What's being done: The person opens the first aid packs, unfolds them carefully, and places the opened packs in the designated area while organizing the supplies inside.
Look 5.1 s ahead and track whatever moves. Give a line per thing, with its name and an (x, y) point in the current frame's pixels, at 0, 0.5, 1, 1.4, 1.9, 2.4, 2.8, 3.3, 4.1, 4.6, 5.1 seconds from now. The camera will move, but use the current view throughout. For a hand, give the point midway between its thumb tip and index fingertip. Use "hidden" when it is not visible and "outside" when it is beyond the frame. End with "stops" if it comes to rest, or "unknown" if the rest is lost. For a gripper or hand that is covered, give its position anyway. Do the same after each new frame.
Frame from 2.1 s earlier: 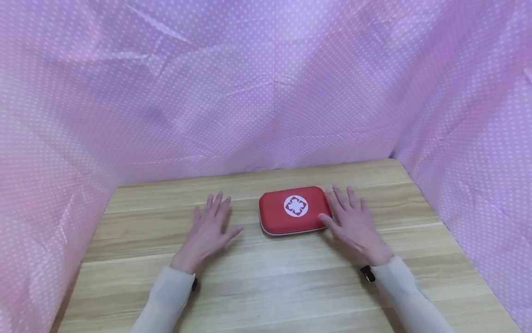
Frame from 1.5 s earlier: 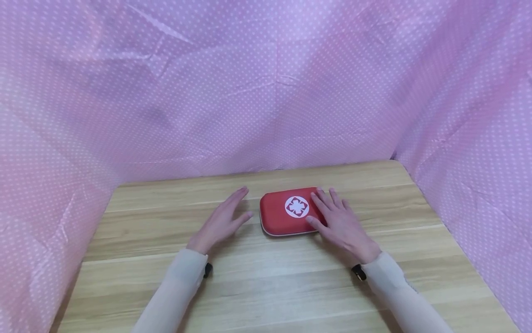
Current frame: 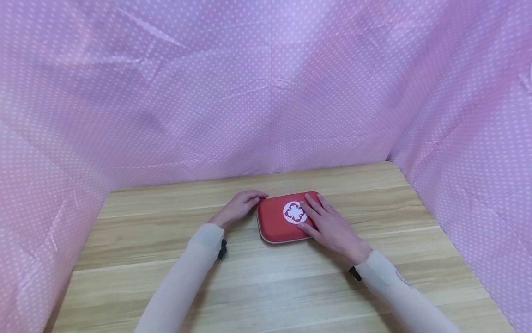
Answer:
left hand: (261, 200) (261, 202) (256, 205) (254, 208) (251, 213) (250, 220) (250, 225) (252, 232) (255, 242) (257, 247) (260, 251)

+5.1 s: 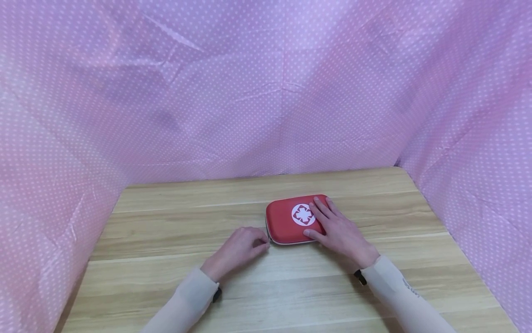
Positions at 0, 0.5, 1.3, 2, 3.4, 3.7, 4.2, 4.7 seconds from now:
red zippered first aid case: (303, 218) (302, 219) (302, 221) (300, 223) (301, 233) stops
left hand: (267, 249) (271, 251) (267, 248) (256, 232) (266, 211) stops

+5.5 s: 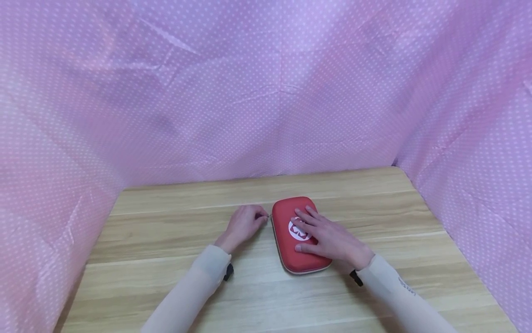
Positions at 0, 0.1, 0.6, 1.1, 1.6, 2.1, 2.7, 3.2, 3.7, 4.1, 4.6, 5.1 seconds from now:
left hand: (265, 220) (265, 221) (265, 226) (266, 230) (267, 232) (268, 234) (268, 237) (269, 242) (270, 248) (271, 253) (273, 258) (273, 261)

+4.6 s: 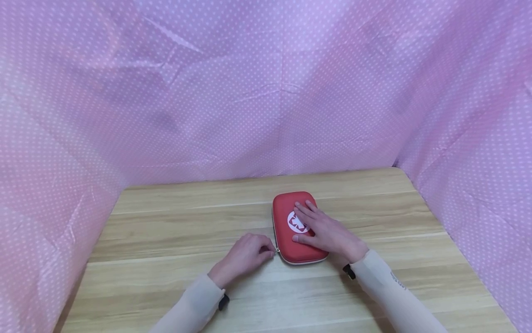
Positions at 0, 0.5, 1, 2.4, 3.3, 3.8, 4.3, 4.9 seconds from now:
left hand: (272, 257) (273, 260) (274, 264) (254, 239) (257, 230) (261, 224) stops

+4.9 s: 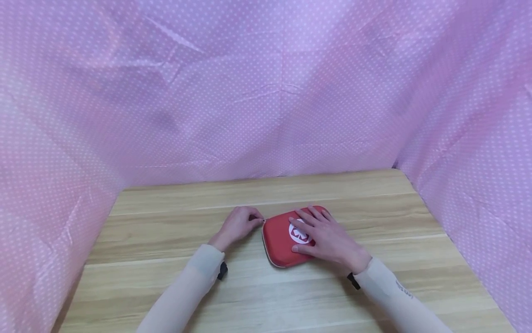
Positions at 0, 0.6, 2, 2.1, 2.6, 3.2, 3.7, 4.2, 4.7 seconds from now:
left hand: (260, 223) (256, 227) (255, 242) (255, 244) (255, 250) (257, 257) (260, 265) (262, 271) (267, 276)

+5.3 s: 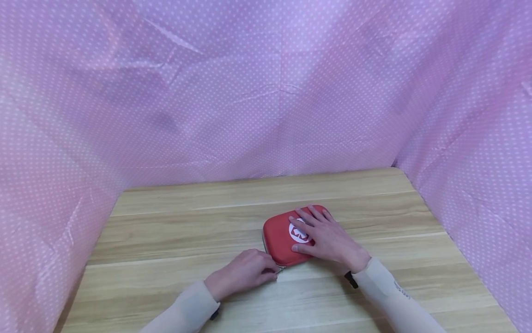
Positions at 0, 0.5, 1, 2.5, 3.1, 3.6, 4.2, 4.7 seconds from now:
red zippered first aid case: hidden hidden (300, 235) (298, 234) (298, 235) (292, 237) (288, 235) (288, 234)
left hand: (277, 280) (272, 274) (264, 237) (275, 231) (269, 239) (266, 242) (264, 251) (266, 254)

